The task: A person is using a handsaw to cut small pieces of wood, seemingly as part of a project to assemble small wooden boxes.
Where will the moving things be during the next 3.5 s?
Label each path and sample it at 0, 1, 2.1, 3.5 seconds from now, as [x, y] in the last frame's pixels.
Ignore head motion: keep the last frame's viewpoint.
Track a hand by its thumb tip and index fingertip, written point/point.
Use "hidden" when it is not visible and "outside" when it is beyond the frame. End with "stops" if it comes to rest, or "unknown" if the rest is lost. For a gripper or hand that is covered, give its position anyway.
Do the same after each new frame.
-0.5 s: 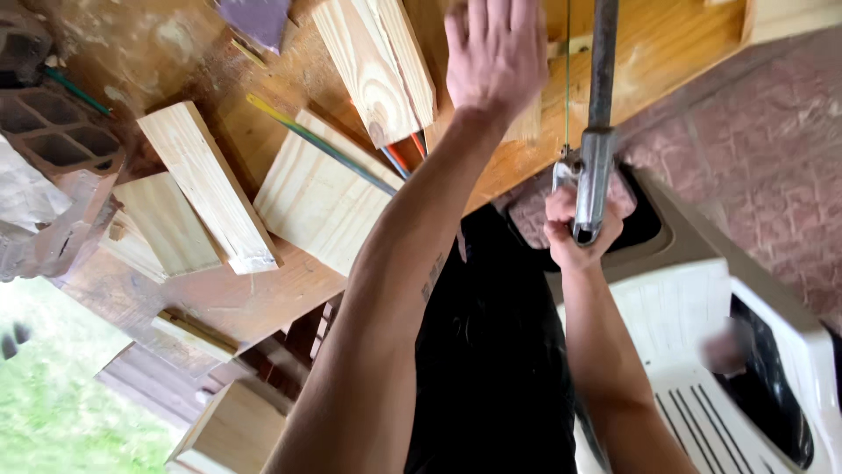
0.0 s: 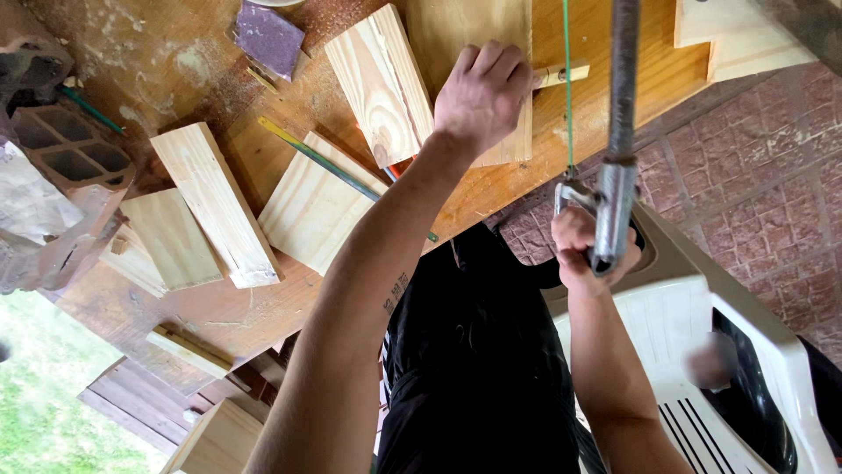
metal hacksaw with green blade: [613, 145] [580, 113] [577, 150] [587, 119]
left hand: [518, 75]/[524, 73] [502, 47]/[502, 41] [525, 29]/outside [534, 36]/outside
right hand: [555, 249]/[572, 233] [530, 209]/[553, 198] [528, 257]/[540, 255] [587, 218]/[552, 231]

